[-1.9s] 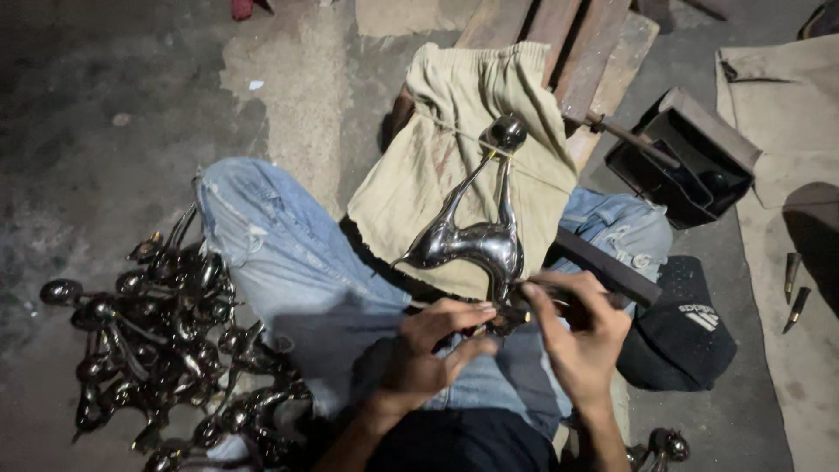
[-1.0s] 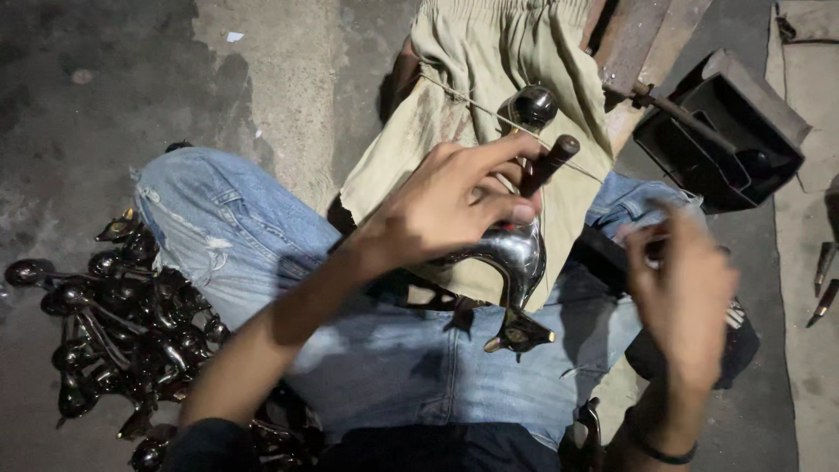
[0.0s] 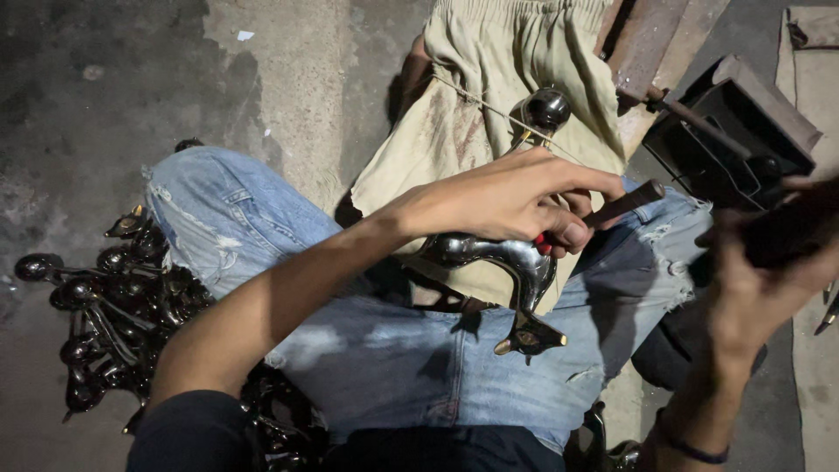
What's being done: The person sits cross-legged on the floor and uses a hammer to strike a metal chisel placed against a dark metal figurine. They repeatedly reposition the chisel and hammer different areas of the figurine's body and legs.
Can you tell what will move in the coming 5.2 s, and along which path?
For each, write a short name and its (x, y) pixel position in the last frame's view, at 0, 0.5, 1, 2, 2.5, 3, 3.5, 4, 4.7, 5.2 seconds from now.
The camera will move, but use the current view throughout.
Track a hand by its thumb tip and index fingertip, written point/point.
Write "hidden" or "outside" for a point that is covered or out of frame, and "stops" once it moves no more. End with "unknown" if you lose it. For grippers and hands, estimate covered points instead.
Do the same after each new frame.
metal chisel with red tip: (606, 214) (578, 188) (524, 193) (573, 187) (601, 222) (598, 191) (602, 219) (599, 228) (601, 250) (574, 172)
wooden stick mallet: (781, 231) (760, 120) (562, 134) (672, 107) (785, 222) (726, 291) (735, 252) (713, 241) (693, 277) (642, 240)
left hand: (574, 219)/(622, 188) (545, 210)/(568, 169) (520, 219)/(516, 191) (545, 216)/(562, 179) (562, 232)/(603, 207) (571, 230)/(607, 197) (577, 242)/(624, 203) (567, 240)/(617, 215) (571, 251)/(616, 241) (562, 212)/(579, 183)
right hand: (724, 234)/(792, 197) (667, 181)/(729, 69) (639, 153)/(606, 97) (688, 176)/(688, 79) (701, 242)/(782, 178) (646, 272)/(665, 272) (681, 262)/(708, 255) (694, 272)/(727, 235) (684, 288)/(719, 269) (622, 278)/(664, 249)

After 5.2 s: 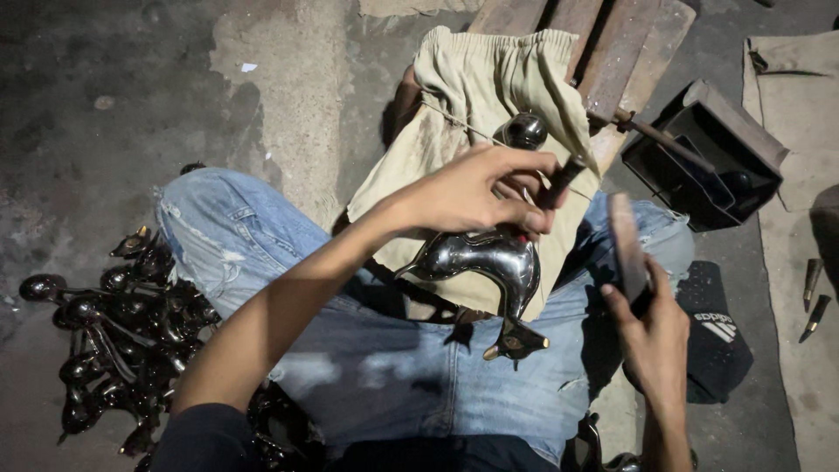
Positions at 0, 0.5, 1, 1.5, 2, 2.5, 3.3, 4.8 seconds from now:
metal chisel with red tip: (556, 187) (583, 220) (577, 220) (581, 217) (576, 212) (556, 195) (524, 184) (492, 186)
wooden stick mallet: (628, 252) (709, 235) (724, 201) (749, 207) (698, 168) (709, 113) (631, 68) (554, 79)
left hand: (547, 224)/(562, 198) (563, 247)/(596, 233) (560, 241)/(589, 228) (561, 238)/(594, 219) (550, 234)/(581, 200) (541, 222)/(556, 186) (513, 213)/(522, 180) (514, 207)/(493, 192)
right hand: (611, 290)/(650, 261) (663, 258)/(697, 237) (656, 230)/(709, 202) (675, 228)/(730, 196) (660, 225)/(684, 156) (654, 174)/(688, 109) (630, 143)/(620, 81) (580, 128)/(571, 44)

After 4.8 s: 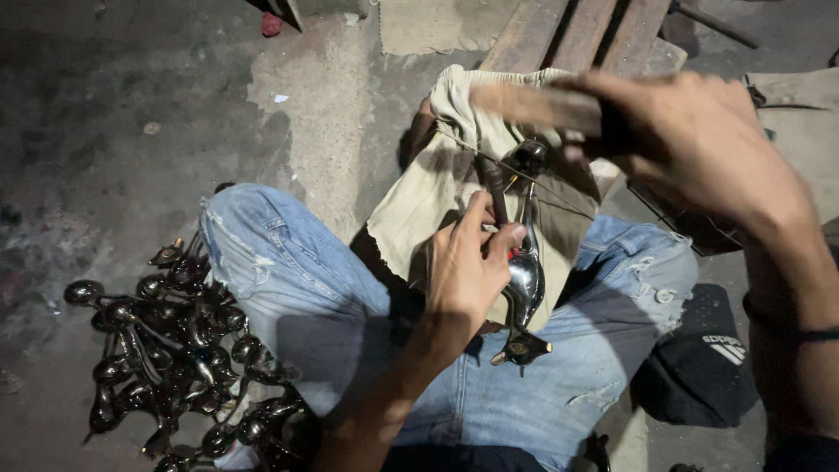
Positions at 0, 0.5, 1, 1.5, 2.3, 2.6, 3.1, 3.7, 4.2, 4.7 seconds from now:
metal chisel with red tip: (499, 207) (510, 207) (517, 206) (529, 210) (537, 214) (537, 216) (458, 214) (494, 235) stops
wooden stick mallet: (557, 111) (547, 113) (586, 148) (592, 159) (619, 116) (617, 181) (683, 268) (648, 254) (619, 252) (616, 251)
left hand: (520, 227)/(501, 213) (521, 226)/(516, 205) (528, 230)/(523, 204) (533, 234)/(530, 213) (538, 238)/(538, 220) (537, 239)/(538, 216) (482, 235)/(476, 219) (508, 259)/(503, 242) stops
right hand: (582, 156)/(573, 81) (593, 143)/(550, 98) (636, 160)/(594, 88) (647, 184)/(596, 117) (632, 179)/(615, 109) (650, 216)/(632, 150) (637, 278)/(671, 260) (617, 275)/(649, 270) (603, 282)/(637, 259) (601, 280)/(633, 258)

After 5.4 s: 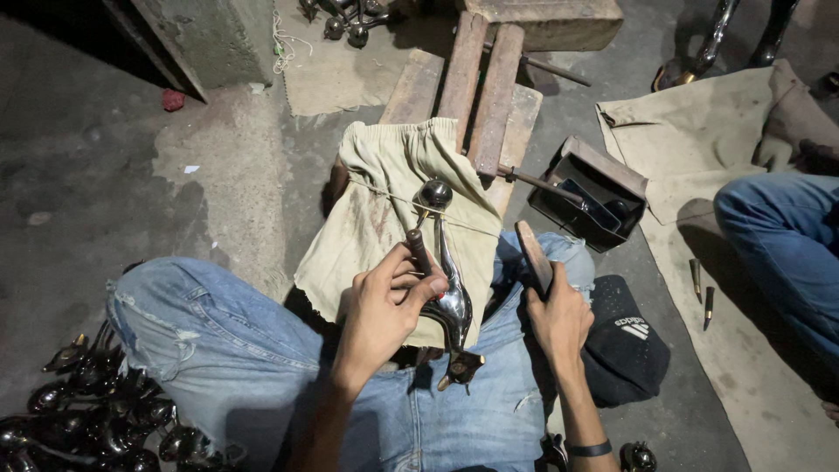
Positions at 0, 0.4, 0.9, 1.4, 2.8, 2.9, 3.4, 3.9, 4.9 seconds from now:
metal chisel with red tip: (422, 260) (421, 260) (420, 253) (452, 246) (453, 255) (456, 252) (454, 247) (468, 246) (500, 251)
wooden stick mallet: (535, 260) (533, 261) (561, 262) (574, 249) (552, 133) (508, 209) (532, 130) (526, 142) (586, 212)
left hand: (443, 280)/(431, 264) (440, 279)/(427, 260) (440, 272)/(431, 254) (461, 268)/(457, 248) (455, 277)/(449, 254) (457, 276)/(451, 249) (466, 269)/(456, 247) (466, 266)/(468, 243) (490, 270)/(499, 236)
right hand: (530, 290)/(552, 267) (529, 289)/(549, 265) (540, 284)/(564, 264) (545, 272)/(553, 272) (566, 196)/(547, 154) (571, 225)/(540, 170) (554, 182)/(541, 108) (585, 201)/(538, 152) (609, 245)/(594, 184)

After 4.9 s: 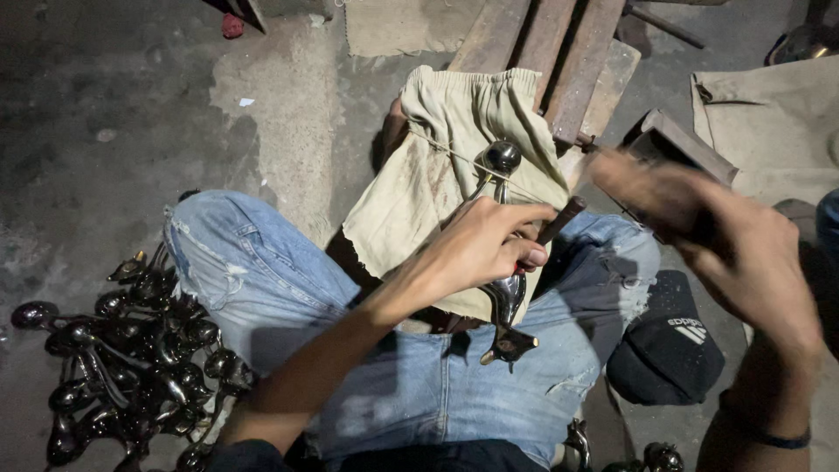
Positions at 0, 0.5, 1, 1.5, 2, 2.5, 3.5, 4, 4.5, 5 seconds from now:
metal chisel with red tip: (552, 229) (577, 256) (582, 281) (580, 282) (581, 257) (582, 259) (547, 221) (531, 230) stops
wooden stick mallet: (655, 199) (684, 251) (682, 302) (654, 311) (673, 297) (688, 272) (642, 287) (702, 196) (687, 183) (742, 137)
left hand: (538, 248)/(553, 213) (546, 275)/(582, 246) (546, 281)/(590, 273) (547, 284)/(585, 279) (554, 274)/(590, 248) (556, 274)/(594, 253) (537, 253)/(552, 223) (515, 245)/(537, 224) (511, 242)/(534, 220) (512, 242)/(536, 216)
right hand: (674, 239)/(672, 169) (652, 284)/(685, 218) (658, 319)/(702, 264) (640, 322)/(680, 286) (630, 318)/(672, 271) (658, 296)/(711, 242) (596, 283)/(616, 271) (652, 235)/(678, 204) (641, 231)/(658, 189) (666, 214)/(689, 147)

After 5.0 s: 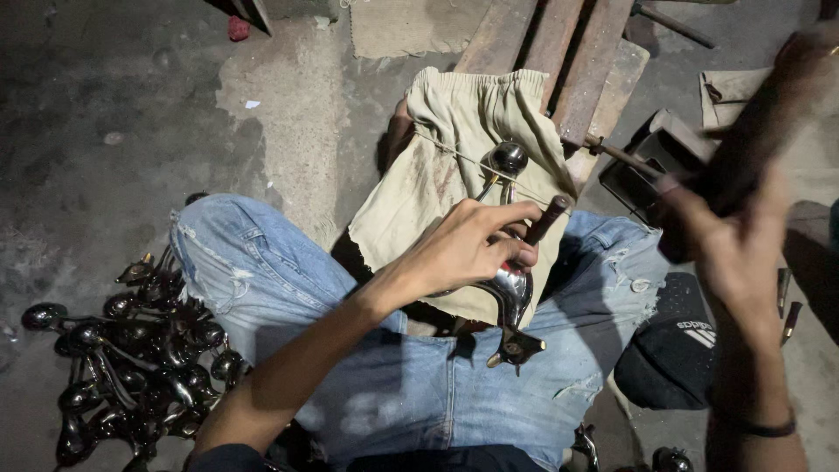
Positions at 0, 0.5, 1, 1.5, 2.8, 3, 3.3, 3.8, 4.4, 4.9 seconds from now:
metal chisel with red tip: (540, 227) (559, 242) (571, 267) (573, 288) (527, 230) (523, 229) (509, 229) (484, 233) (467, 246) (516, 201)
wooden stick mallet: (754, 138) (642, 227) (724, 270) (666, 298) (704, 177) (587, 207) (580, 186) (540, 186) (476, 140) (664, 207)
left hand: (518, 243)/(543, 218) (530, 259)/(556, 227) (536, 271)/(577, 255) (534, 286)/(579, 276) (505, 244)/(526, 233) (500, 240)/(522, 225) (491, 239)/(510, 221) (475, 247)/(481, 233) (480, 257)/(473, 257) (527, 223)/(532, 187)
right hand: (676, 215)/(699, 148) (665, 268)/(670, 193) (661, 296)/(678, 246) (647, 305)/(680, 266) (635, 209)/(681, 160) (608, 234)/(615, 176) (611, 215)/(598, 149) (591, 194)/(562, 136) (572, 150)/(513, 107) (621, 249)/(653, 213)

